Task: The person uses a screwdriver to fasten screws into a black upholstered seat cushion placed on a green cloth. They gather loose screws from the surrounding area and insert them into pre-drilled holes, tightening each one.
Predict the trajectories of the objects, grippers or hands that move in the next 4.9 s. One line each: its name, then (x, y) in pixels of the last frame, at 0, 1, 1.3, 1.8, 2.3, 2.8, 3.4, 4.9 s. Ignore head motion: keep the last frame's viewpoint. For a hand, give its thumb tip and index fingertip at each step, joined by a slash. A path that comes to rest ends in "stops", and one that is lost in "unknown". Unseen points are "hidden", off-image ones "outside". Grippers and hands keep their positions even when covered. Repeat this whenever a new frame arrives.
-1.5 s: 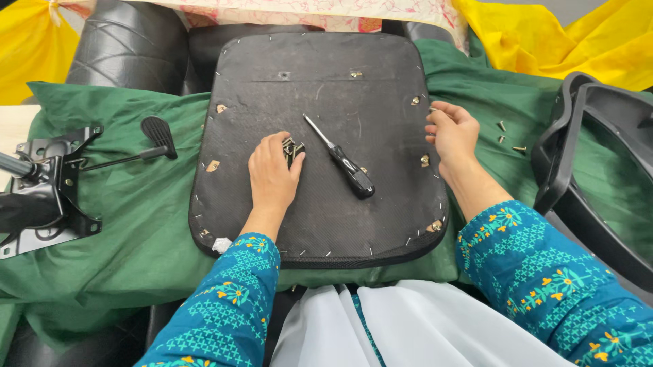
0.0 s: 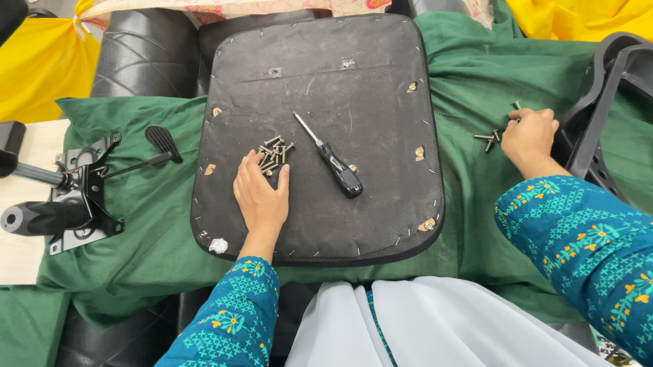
right hand: (510, 124)/(513, 117) (481, 125)/(476, 116) (501, 115)/(504, 95) (511, 118)/(498, 111) (506, 116)/(500, 113) (502, 119)/(497, 113) (504, 121)/(500, 114) (442, 108)/(436, 107)

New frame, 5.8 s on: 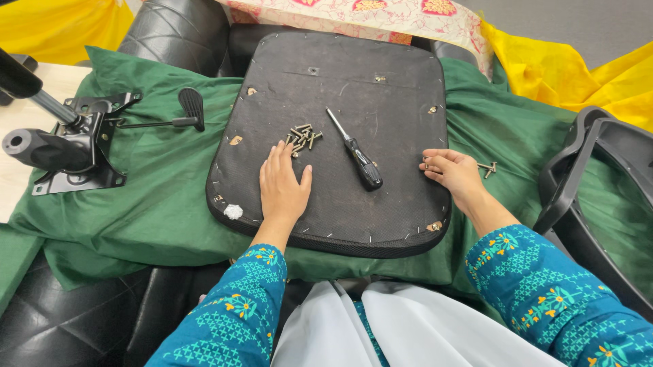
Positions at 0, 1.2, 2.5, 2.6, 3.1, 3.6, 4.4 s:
small bunch of silver screws: (489, 168) (489, 168) hidden hidden (473, 166) (478, 170) (475, 177)
right hand: (430, 159)/(425, 154) (434, 159)/(428, 153) (466, 165)/(482, 161) (466, 165)/(479, 164) (470, 166)/(483, 162) (463, 172)/(470, 168) (471, 180)/(469, 174)

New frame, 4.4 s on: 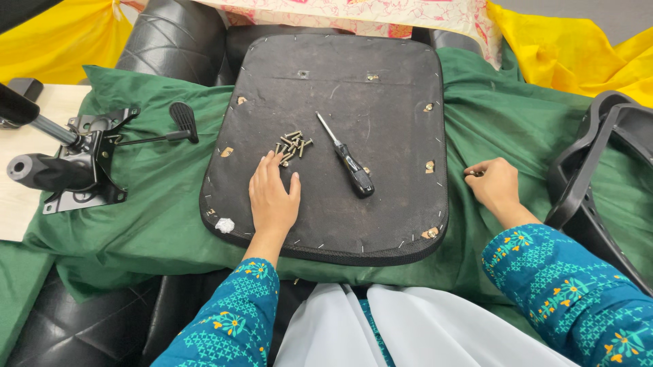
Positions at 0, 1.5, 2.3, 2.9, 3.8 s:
black-handled screwdriver: (345, 155) (345, 155) (330, 155) (304, 148) (288, 143)
small bunch of silver screws: (474, 173) (514, 150) stops
left hand: (295, 176)/(278, 154) (301, 164)/(283, 142) (294, 174)/(270, 147) (300, 173)/(263, 144) (297, 162)/(279, 137)
right hand: (471, 177)/(469, 170) (518, 145)/(519, 139) (329, 169)/(329, 141) (312, 156)/(307, 139) (295, 155)/(297, 141)

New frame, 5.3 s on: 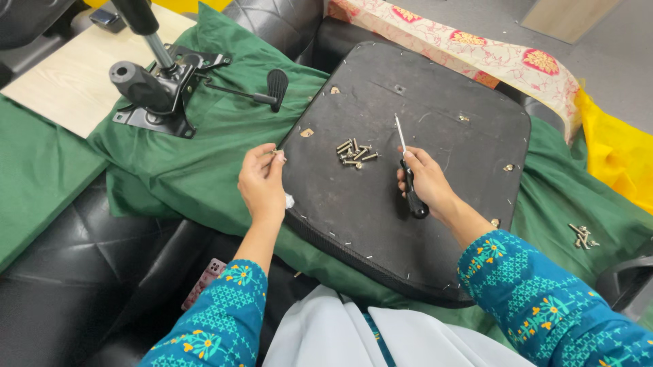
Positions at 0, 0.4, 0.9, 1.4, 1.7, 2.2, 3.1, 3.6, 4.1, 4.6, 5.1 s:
black-handled screwdriver: (408, 168) (339, 191) (342, 195) (355, 198) (365, 200) (368, 196) (370, 196) (366, 200) stops
silver screw: (276, 152) (282, 173) (275, 179) (307, 184) (325, 187) (355, 192) stops
silver screw: hidden hidden hidden hidden (351, 171) (270, 174) (283, 173) (282, 176) (278, 180) stops
left hand: (281, 155)/(273, 147) (269, 168)/(265, 162) (278, 176)/(276, 170) (340, 174)/(337, 168) (352, 175)/(348, 168) (269, 176)/(263, 165) (285, 178)/(280, 174) (283, 180)/(277, 173) (281, 183)/(272, 184) (278, 181)/(270, 179) (276, 182)/(271, 177)
right hand: (406, 154)/(396, 150) (338, 209)/(335, 180) (342, 212)/(337, 185) (352, 212)/(350, 189) (362, 215)/(365, 190) (365, 207)/(366, 186) (366, 207)/(366, 186) (365, 211)/(362, 195) (364, 206)/(358, 202) stops

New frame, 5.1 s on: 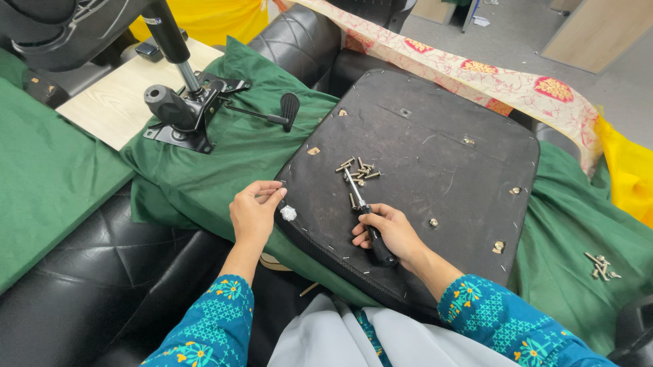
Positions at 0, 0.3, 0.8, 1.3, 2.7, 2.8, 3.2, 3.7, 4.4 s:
black-handled screwdriver: (365, 212) (366, 211) (365, 210) (366, 207) (314, 153) (310, 153) (291, 157) (287, 158) (284, 155)
right hand: (364, 216)/(358, 212) (363, 214)/(358, 212) (363, 214)/(357, 212) (364, 209)/(358, 206) (305, 149)/(314, 102) (301, 152)/(306, 107) (287, 153)/(287, 117) (279, 155)/(278, 118) (278, 161)/(275, 128)

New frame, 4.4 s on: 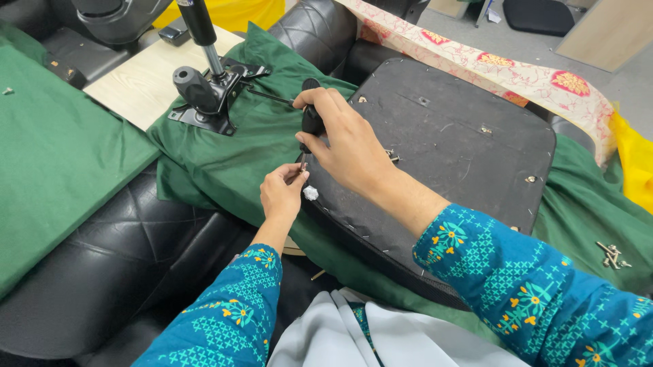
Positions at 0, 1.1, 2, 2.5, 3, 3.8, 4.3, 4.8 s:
right hand: (301, 138)/(301, 106) (300, 115)/(295, 93) (303, 102)/(287, 73) (298, 105)/(286, 84) (295, 105)/(281, 85) (308, 103)/(291, 72) (303, 115)/(280, 82) (312, 117)/(294, 77)

